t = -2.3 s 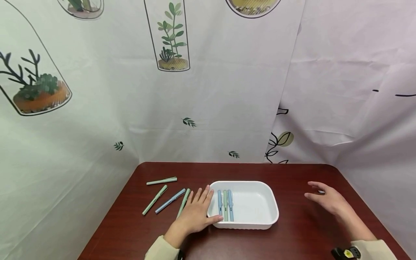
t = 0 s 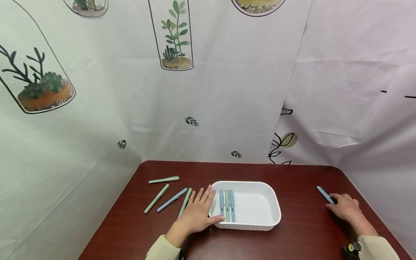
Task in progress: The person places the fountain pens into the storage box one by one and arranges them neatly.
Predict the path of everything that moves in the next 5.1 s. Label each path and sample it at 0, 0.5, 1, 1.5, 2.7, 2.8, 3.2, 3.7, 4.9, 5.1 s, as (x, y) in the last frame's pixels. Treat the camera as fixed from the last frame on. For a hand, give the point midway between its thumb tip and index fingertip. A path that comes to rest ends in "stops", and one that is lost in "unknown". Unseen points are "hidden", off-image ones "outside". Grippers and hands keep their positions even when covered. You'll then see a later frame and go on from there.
blue fountain pen: hidden hidden (321, 198) (314, 194) (282, 190) (279, 192) (271, 196) (263, 196) (250, 199) (248, 200)

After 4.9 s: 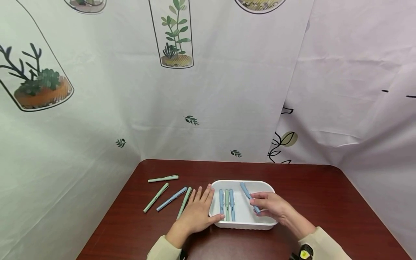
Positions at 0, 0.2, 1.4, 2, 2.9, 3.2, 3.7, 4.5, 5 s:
blue fountain pen: (250, 198) (248, 199) (242, 205) (238, 205) stops
right hand: (247, 203) (245, 203) (239, 210) (241, 209) (262, 198) (269, 196) (269, 200) (269, 205) (268, 206)

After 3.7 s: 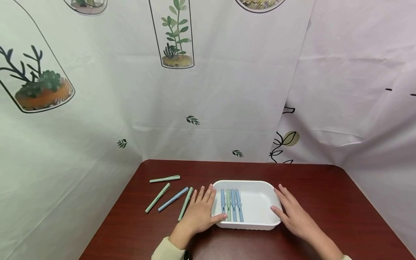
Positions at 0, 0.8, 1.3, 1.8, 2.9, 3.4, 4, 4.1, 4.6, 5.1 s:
green fountain pen: (185, 204) (185, 204) hidden hidden (186, 203) (186, 203) (194, 197) (194, 196) (208, 194) (223, 196)
left hand: (218, 204) (218, 204) (208, 199) (193, 196) (181, 211) (180, 211) (190, 205) (192, 205) (206, 203) (221, 204)

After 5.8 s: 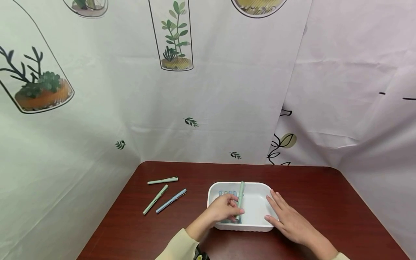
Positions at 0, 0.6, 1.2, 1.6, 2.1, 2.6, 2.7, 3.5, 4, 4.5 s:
green fountain pen: (240, 201) (250, 202) (257, 207) (258, 208) stops
left hand: (240, 210) (251, 210) (259, 216) (260, 219) (265, 220) (260, 217) (260, 216) (239, 205) (211, 197) (190, 196)

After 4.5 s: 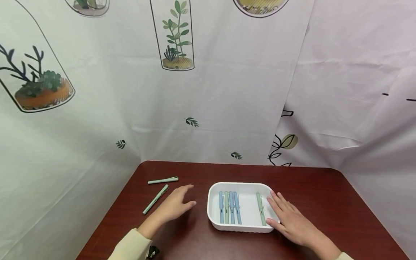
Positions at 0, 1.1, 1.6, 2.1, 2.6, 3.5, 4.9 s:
blue fountain pen: (172, 201) (172, 201) (172, 200) (173, 202) (176, 195) (190, 189) (217, 192)
left hand: (190, 196) (172, 199) (166, 203) (164, 208) (167, 203) (186, 197) (215, 199)

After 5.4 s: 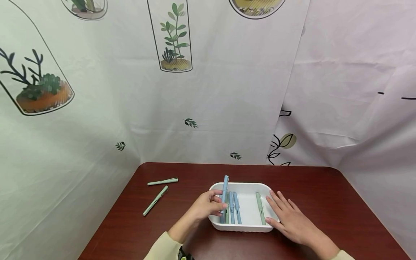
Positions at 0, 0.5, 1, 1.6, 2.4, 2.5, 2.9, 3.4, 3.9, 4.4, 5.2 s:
blue fountain pen: (224, 196) (230, 199) (235, 200) (245, 202) (251, 206) (252, 207) (254, 208) stops
left hand: (223, 202) (230, 206) (235, 207) (245, 210) (253, 215) (253, 215) (255, 216) (257, 218) (254, 219) (249, 209) (221, 199)

